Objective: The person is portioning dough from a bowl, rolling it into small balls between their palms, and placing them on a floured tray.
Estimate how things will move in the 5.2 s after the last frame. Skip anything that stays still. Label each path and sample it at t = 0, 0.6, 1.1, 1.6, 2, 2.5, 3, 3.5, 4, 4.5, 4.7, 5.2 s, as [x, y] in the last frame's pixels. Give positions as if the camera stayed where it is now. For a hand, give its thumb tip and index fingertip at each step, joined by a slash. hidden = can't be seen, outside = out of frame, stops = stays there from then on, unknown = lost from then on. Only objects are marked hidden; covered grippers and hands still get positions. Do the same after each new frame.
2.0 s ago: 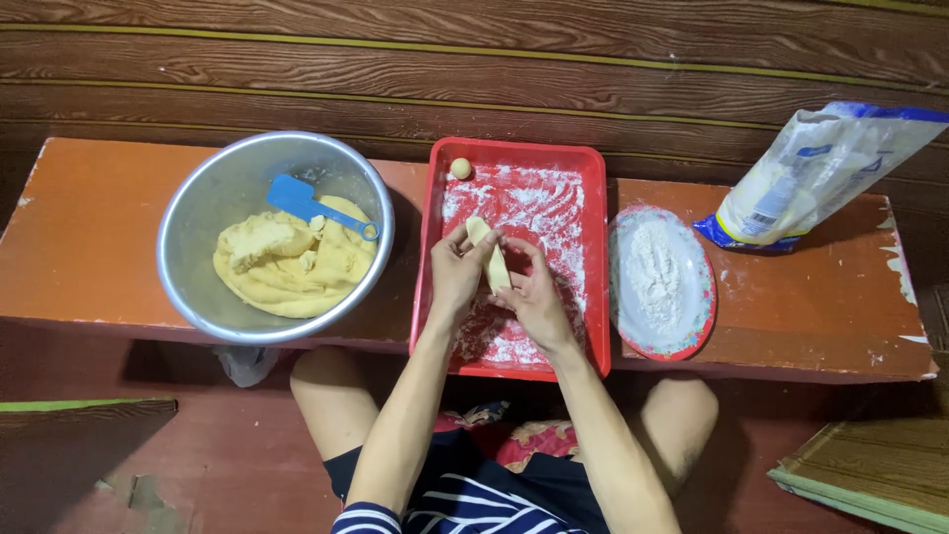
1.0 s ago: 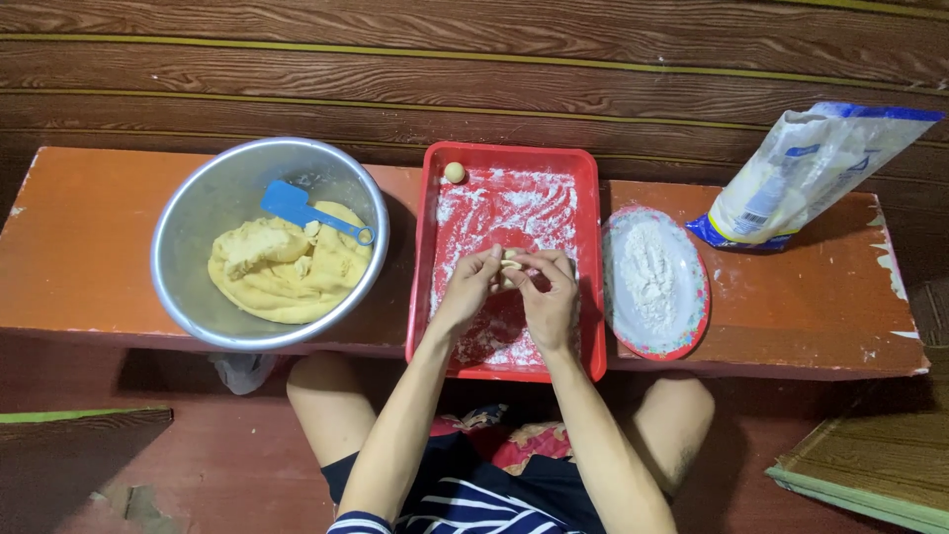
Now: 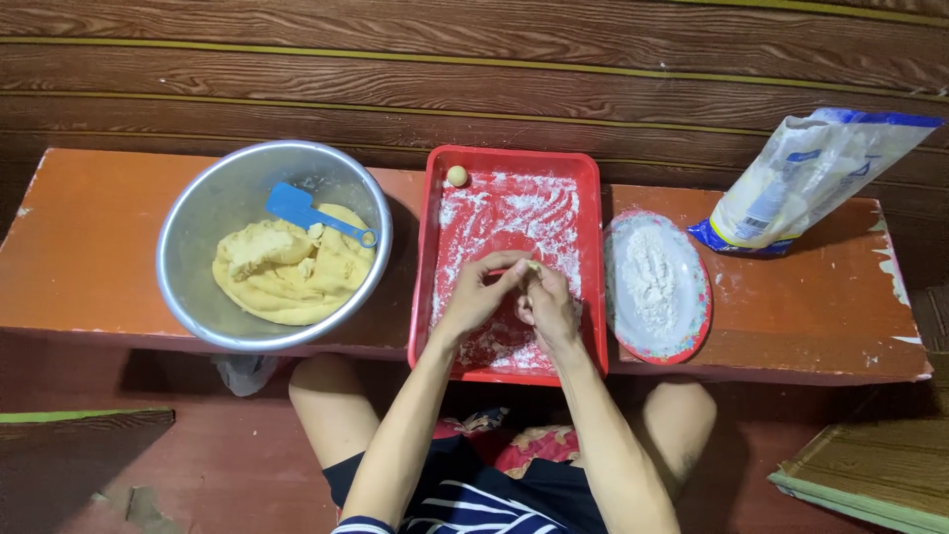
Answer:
small piece of yellow dough: [531, 273] [505, 267] [493, 258] [508, 270] [499, 265] [484, 267] [517, 269] [499, 257] [507, 252] [515, 257] [515, 273] [518, 260]
left hand: [524, 267]/[532, 263] [512, 253]/[518, 277] [506, 255]/[503, 251] [503, 243]/[512, 280] [490, 240]/[503, 237] [459, 225]/[486, 231] [512, 263]/[530, 265] [500, 243]/[517, 267] [508, 251]/[506, 242] [515, 256]/[516, 244] [507, 253]/[522, 250] [499, 245]/[508, 235]
right hand: [527, 260]/[509, 268] [507, 287]/[515, 241] [498, 281]/[503, 251] [507, 268]/[496, 281] [503, 279]/[495, 267] [485, 295]/[485, 273] [512, 264]/[527, 251] [507, 264]/[502, 259] [514, 265]/[518, 252] [508, 257]/[502, 243] [511, 253]/[496, 272] [503, 272]/[505, 251]

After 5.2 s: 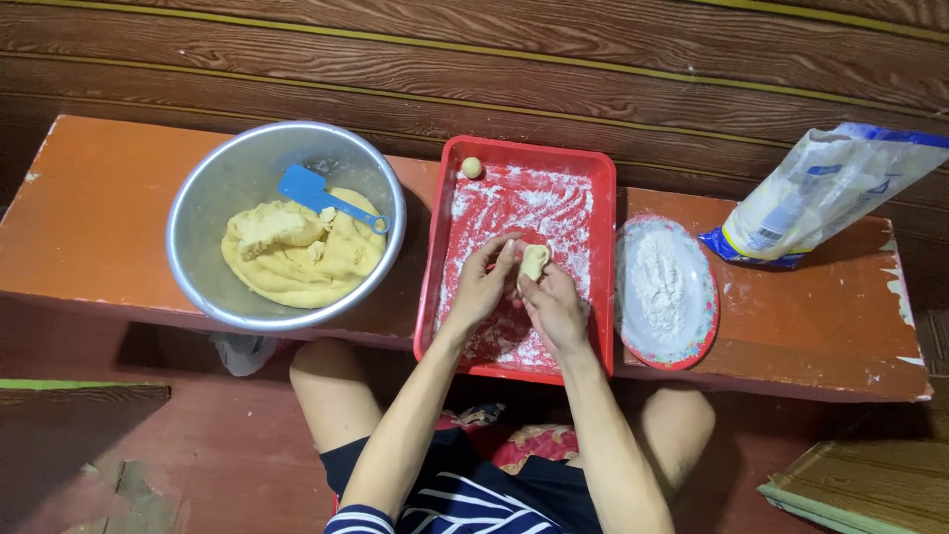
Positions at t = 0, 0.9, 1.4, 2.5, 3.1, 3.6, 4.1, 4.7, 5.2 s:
small piece of yellow dough: [534, 263] [533, 266] [529, 271] [547, 264] [541, 274] [541, 282] [554, 273] stops
left hand: [515, 246]/[524, 236] [540, 282]/[535, 245] [535, 269]/[539, 254] [505, 246]/[517, 248] stops
right hand: [518, 274]/[521, 253] [539, 265]/[539, 235] [553, 255]/[519, 239] [555, 260]/[540, 268] [557, 255]/[536, 243] [553, 257]/[537, 260] [546, 265]/[541, 254] [555, 261]/[543, 250] [552, 265]/[552, 242]

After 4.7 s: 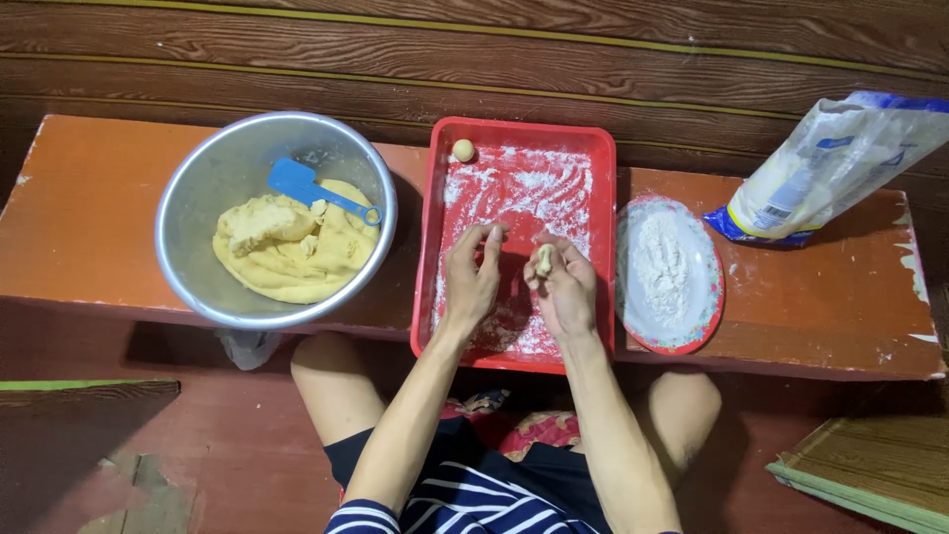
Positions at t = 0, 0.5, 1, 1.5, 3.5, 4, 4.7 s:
small piece of yellow dough: [544, 261] [549, 260] [554, 244] [557, 252] [548, 250] [548, 241] [542, 238]
left hand: [498, 230]/[510, 231] [501, 229]/[511, 234] [506, 236]/[513, 236] [507, 240]/[514, 237] [776, 515]/[767, 464] [497, 247]/[499, 226] [494, 255]/[507, 226]

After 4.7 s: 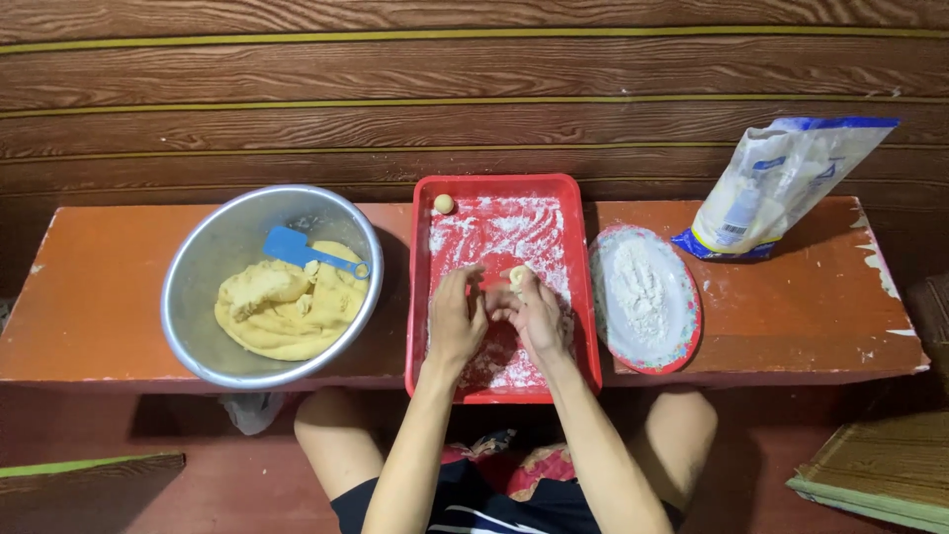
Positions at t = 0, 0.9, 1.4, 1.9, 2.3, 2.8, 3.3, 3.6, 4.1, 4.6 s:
small piece of yellow dough: [520, 277] [526, 288] [516, 287] [511, 293] [497, 288] [479, 282] [502, 272] [509, 276] [483, 283] [471, 284]
left hand: [477, 297]/[485, 270] [478, 296]/[485, 280] [478, 294]/[484, 278] [518, 319]/[505, 274] [508, 301]/[512, 284] [488, 289]/[482, 268] [491, 299]/[503, 274] [510, 299]/[513, 280] [494, 294]/[485, 267] [501, 290]/[486, 284]
right hand: [529, 271]/[506, 272] [527, 280]/[516, 272] [523, 269]/[507, 260] [529, 277]/[503, 277] [528, 266]/[494, 253] [550, 266]/[512, 249] [556, 266]/[519, 245] [557, 265]/[522, 237] [547, 266]/[529, 245] [520, 284]/[517, 266]

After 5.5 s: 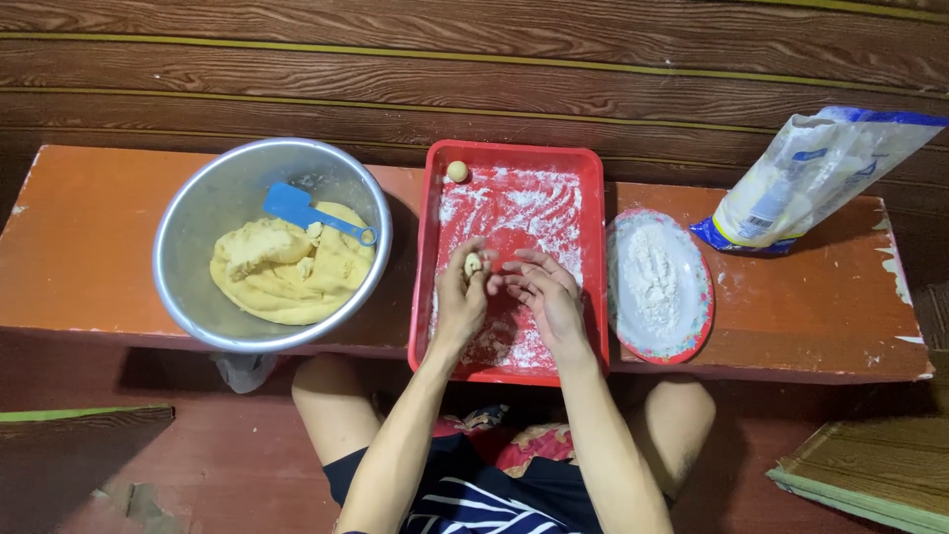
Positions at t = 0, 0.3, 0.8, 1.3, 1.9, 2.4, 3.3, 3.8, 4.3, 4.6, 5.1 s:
small piece of yellow dough: [473, 266] [476, 262] [484, 266] [485, 265] [479, 261] [479, 273] [454, 300] [440, 316] stops
left hand: [482, 274]/[486, 239] [503, 275]/[487, 233] [479, 259]/[495, 290] [487, 266]/[493, 251] [464, 251]/[489, 260] [479, 259]/[496, 253] [472, 323]/[462, 323] [459, 317]/[444, 291] [454, 316]/[442, 293] [458, 314]/[450, 293] [456, 319]/[445, 287]
right hand: [524, 269]/[519, 252] [523, 270]/[516, 253] [528, 269]/[519, 254] [529, 268]/[521, 253] [531, 266]/[524, 253] [534, 265]/[533, 253] [474, 314]/[475, 267] [484, 293]/[500, 249] [473, 299]/[482, 261] [447, 252]/[448, 217] [461, 326]/[463, 284]

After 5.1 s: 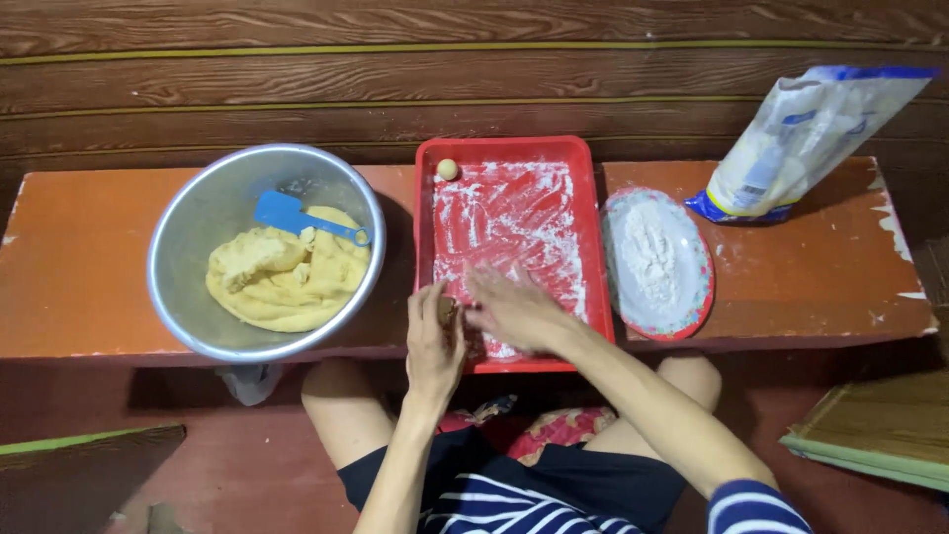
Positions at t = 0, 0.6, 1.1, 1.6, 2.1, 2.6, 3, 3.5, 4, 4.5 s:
left hand: [460, 310]/[447, 279] [463, 303]/[437, 280] [437, 297]/[454, 311] [531, 268]/[514, 231] [474, 233]/[485, 201] [481, 216]/[495, 193] [487, 226]/[493, 195] [489, 234]/[502, 215] [473, 253]/[508, 230] [480, 241]/[511, 210]
right hand: [466, 317]/[466, 276] [502, 310]/[510, 277] [501, 322]/[505, 282] [516, 216]/[524, 184] [515, 237]/[521, 188] [505, 246]/[514, 197] [515, 256]/[529, 209] [511, 246]/[531, 203] [515, 256]/[527, 192] [456, 298]/[457, 213]

